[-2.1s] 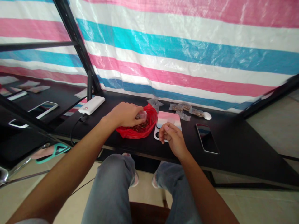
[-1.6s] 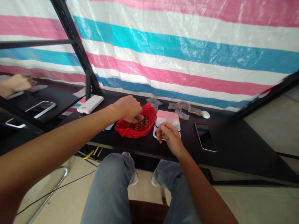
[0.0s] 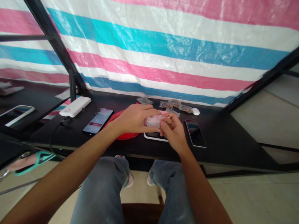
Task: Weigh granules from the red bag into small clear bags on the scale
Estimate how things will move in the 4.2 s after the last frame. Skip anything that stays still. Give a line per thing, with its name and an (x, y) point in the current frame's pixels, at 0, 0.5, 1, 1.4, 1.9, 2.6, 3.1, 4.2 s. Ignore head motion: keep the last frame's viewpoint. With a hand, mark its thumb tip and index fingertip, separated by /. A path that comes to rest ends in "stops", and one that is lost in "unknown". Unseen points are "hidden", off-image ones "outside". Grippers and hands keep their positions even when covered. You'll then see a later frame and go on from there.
small clear plastic bag: (154, 121) (179, 110) (177, 114) stops
small clear plastic bag: (164, 105) (164, 105) (164, 105) (165, 103) (139, 120) (138, 126) (139, 126) (140, 130)
left hand: (161, 132)/(162, 115) (139, 116)/(141, 114) (138, 122)/(141, 122) (137, 123)/(141, 122) (135, 118)/(135, 121) (139, 127)/(138, 131) (141, 128)/(140, 128) (143, 127)/(137, 133)
right hand: (158, 122)/(161, 119) (185, 114)/(190, 113) (171, 105)/(169, 104) (165, 105)/(164, 104) (141, 125)/(136, 116) (135, 133)/(139, 129) (138, 133)/(138, 128) (142, 128)/(142, 130)

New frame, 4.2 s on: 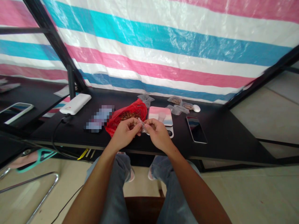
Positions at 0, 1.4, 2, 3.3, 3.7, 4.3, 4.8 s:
small clear plastic bag: (143, 126) (138, 125) (129, 118) (130, 120) (129, 118) (140, 122) (178, 109)
left hand: (145, 124)/(140, 130) (143, 128)/(141, 118) (127, 122)/(124, 116) (131, 117)/(124, 117) (128, 116)/(124, 114) (144, 132)/(146, 116) (144, 134)/(144, 119)
right hand: (144, 125)/(144, 126) (146, 121)/(146, 124) (149, 120)/(150, 123) (146, 127)/(139, 126) (149, 126)/(141, 124) (144, 128)/(141, 129) (184, 111)/(183, 107)

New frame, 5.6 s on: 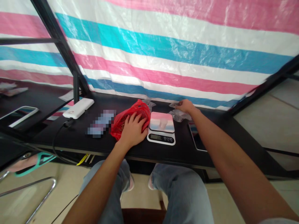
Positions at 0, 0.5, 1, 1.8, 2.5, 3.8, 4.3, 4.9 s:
small clear plastic bag: (176, 105) (183, 92) (151, 128) (151, 138) (152, 138) (134, 119) stops
left hand: (146, 127)/(146, 119) (140, 115)/(142, 115) (148, 126)/(146, 127) (152, 138)/(150, 137) (155, 146)/(152, 122) (129, 123)/(132, 117) (131, 118)/(134, 117) (132, 116)/(128, 117)
right hand: (175, 107)/(178, 106) (181, 96)/(186, 90) (158, 128)/(155, 122) (149, 140)/(151, 144) (156, 134)/(157, 138) (150, 134)/(151, 138) (148, 137)/(148, 140) (148, 137)/(148, 140)

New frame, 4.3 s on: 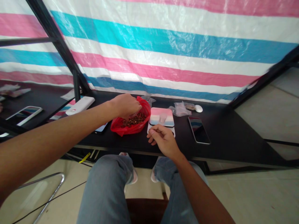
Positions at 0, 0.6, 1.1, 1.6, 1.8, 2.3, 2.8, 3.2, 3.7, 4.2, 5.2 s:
small clear plastic bag: (134, 114) (132, 114) (132, 113) (137, 113) (134, 114) (132, 115) (134, 109) (157, 95) (174, 105) (173, 104) (169, 104)
small clear plastic bag: (190, 106) (190, 106) (190, 106) (190, 106) (190, 106) (190, 106) (188, 105) (189, 102) (194, 93) (165, 107) (153, 133)
left hand: (131, 114)/(134, 113) (132, 112)/(128, 113) (131, 113)/(130, 113) (140, 118)/(144, 111) (138, 120)/(143, 112) (130, 119)/(141, 113) (137, 113)/(142, 109) (163, 95)/(161, 98) (180, 101)/(174, 99) (163, 105)/(158, 112) (156, 132)/(151, 139)
right hand: (148, 131)/(148, 134) (147, 131)/(148, 134) (148, 131)/(150, 135) (156, 127)/(155, 128) (166, 121)/(164, 123) (190, 105)/(189, 105) (189, 106)/(188, 102) (188, 104)/(191, 101) (191, 96)/(193, 95) (167, 113)/(165, 105) (154, 134)/(155, 141)

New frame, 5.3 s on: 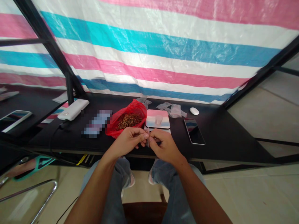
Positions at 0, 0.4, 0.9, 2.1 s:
small clear plastic bag: (148, 138) (149, 138) (151, 138) (135, 112)
left hand: (151, 135)/(147, 143) (152, 135)/(147, 143) (150, 135)/(142, 143) (137, 117)/(136, 109)
right hand: (149, 138)/(151, 144) (148, 141)/(150, 145) (153, 139)/(156, 144) (159, 127)/(157, 136)

